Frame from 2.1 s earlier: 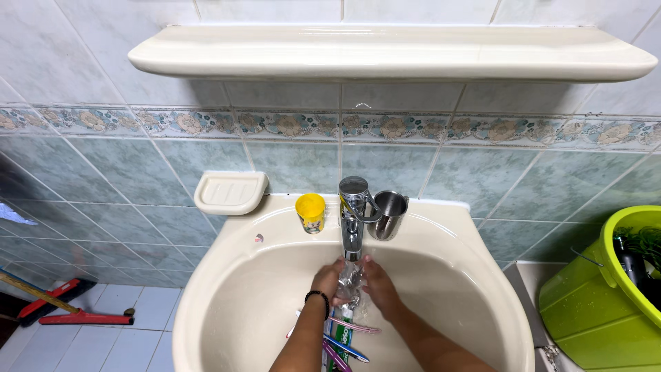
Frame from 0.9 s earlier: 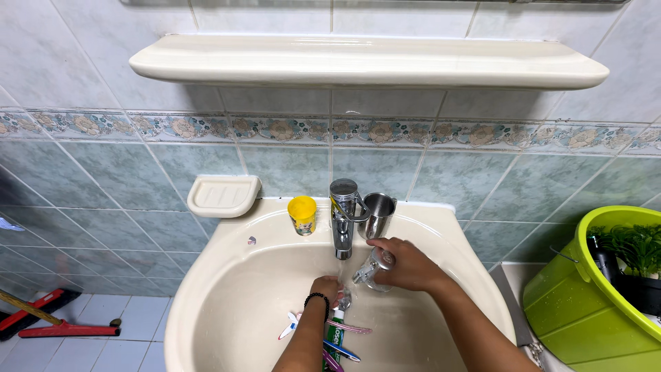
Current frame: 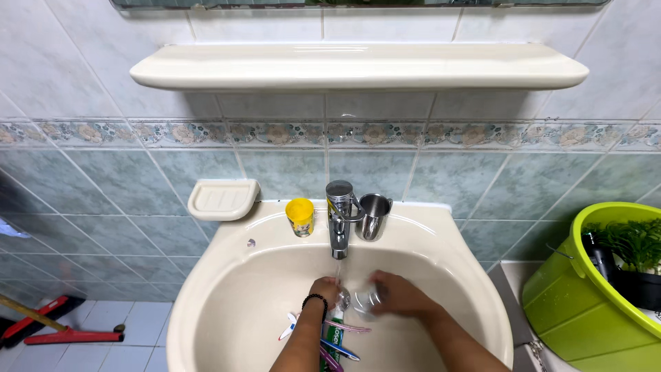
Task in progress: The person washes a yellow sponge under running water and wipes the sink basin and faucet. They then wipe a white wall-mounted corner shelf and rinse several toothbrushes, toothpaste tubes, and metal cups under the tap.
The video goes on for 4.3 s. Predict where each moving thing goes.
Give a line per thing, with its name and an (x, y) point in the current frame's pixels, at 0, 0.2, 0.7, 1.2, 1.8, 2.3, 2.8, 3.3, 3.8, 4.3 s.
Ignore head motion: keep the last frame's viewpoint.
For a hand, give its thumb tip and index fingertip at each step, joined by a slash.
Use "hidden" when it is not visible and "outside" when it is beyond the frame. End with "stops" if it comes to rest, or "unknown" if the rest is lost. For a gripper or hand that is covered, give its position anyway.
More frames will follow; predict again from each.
small shiny aluminium cup: (366, 298) (369, 293) (410, 235) (400, 231) stops
pink toothbrush: (345, 327) (345, 327) (345, 327) (345, 327) (345, 327) (343, 313) (356, 326) (361, 316) (351, 310) (340, 272)
left hand: (340, 289)/(343, 285) (344, 290)/(348, 294) (343, 287)/(341, 292) (343, 290)/(345, 291) (337, 289)/(339, 291) (316, 297)/(314, 298) (338, 274)/(338, 279) (321, 269)/(341, 275) (321, 266)/(343, 268) (334, 262)/(338, 270)
right hand: (375, 318)/(372, 291) (372, 305)/(371, 283) (408, 243)/(424, 223) (396, 245)/(415, 214) (342, 321)/(332, 314) (348, 325)/(346, 319) (341, 298)/(337, 300) (334, 273)/(330, 275) (332, 267)/(330, 266) (345, 263)/(341, 272)

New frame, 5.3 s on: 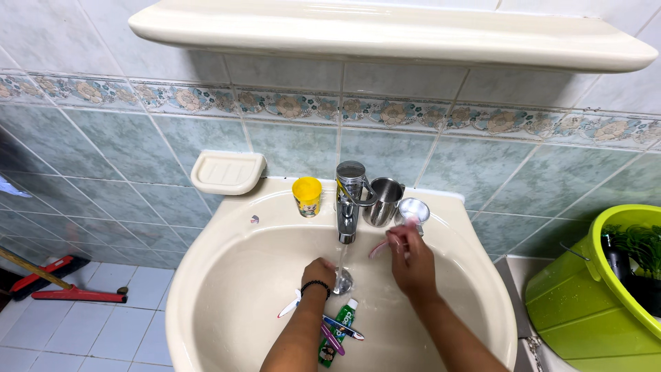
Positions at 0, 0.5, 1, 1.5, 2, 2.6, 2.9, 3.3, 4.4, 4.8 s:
pink toothbrush: (393, 238) (397, 230) (382, 181) (372, 191) stops
purple and white toothbrush: (330, 337) (330, 337) (330, 337) hidden hidden hidden (341, 264) (352, 247) (355, 249) (361, 256)
blue and white toothbrush: (338, 325) (338, 325) (338, 325) (326, 309) (328, 296) (331, 278) (332, 269) (334, 270) (338, 272) (339, 273)
left hand: (329, 268)/(331, 269) (311, 307)/(299, 297) (318, 306)/(306, 289) (308, 289)/(304, 282) (340, 272)/(345, 269) (343, 272)/(342, 272) (344, 271)/(337, 279) (339, 271)/(334, 274) (341, 283)/(329, 271) (348, 282)/(331, 271)
right hand: (393, 243)/(392, 240) (402, 224)/(400, 224) (375, 188)/(383, 189) (394, 211)/(400, 208) (333, 268)/(332, 272) (334, 254)/(342, 258) (351, 246)/(354, 242) (358, 241)/(355, 245) (345, 258)/(335, 269) (348, 266)/(351, 258)

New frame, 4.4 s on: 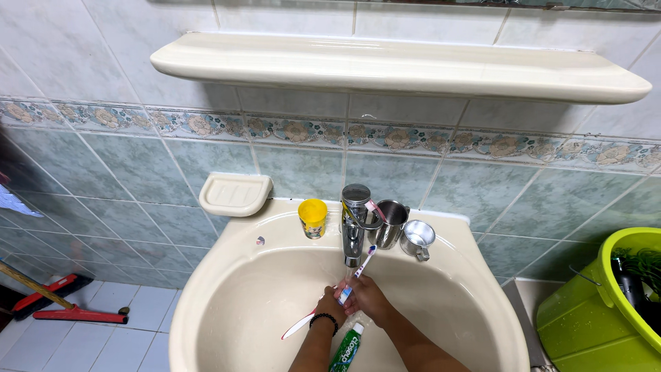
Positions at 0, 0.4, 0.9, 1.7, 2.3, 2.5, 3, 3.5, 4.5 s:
purple and white toothbrush: (360, 270) (366, 277) (385, 286) (393, 205) (383, 215) stops
blue and white toothbrush: (345, 295) (346, 296) (335, 284) (332, 276) (359, 306) (362, 311) (343, 260) (366, 315) (406, 270)
left hand: (346, 304)/(334, 291) (353, 303)/(336, 292) (344, 283)/(337, 284) (338, 270)/(327, 276) (341, 261)/(351, 265) (353, 270)/(354, 269) (332, 264)/(348, 267) (340, 256)/(352, 260) (338, 279)/(342, 278)
right hand: (351, 279)/(341, 290) (354, 287)/(357, 279) (376, 294)/(379, 291) (391, 215)/(399, 205) (358, 286)/(353, 301) (360, 291)/(355, 303) (341, 262)/(338, 271) (349, 277)/(342, 282) (398, 273)/(400, 273)

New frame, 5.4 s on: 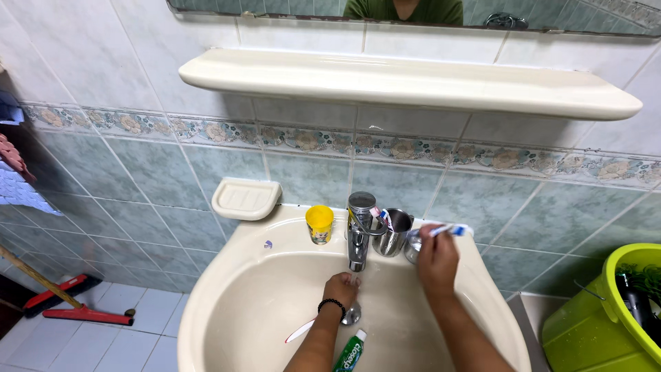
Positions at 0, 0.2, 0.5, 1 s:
blue and white toothbrush: (435, 232) (420, 201) (386, 210) (386, 210)
left hand: (358, 282)/(354, 290) (359, 277)/(355, 291) (347, 288)/(339, 289) (326, 336)/(320, 327)
right hand: (427, 233)/(423, 233) (419, 200)/(421, 198) (400, 212)/(413, 195) (364, 326)/(366, 327)

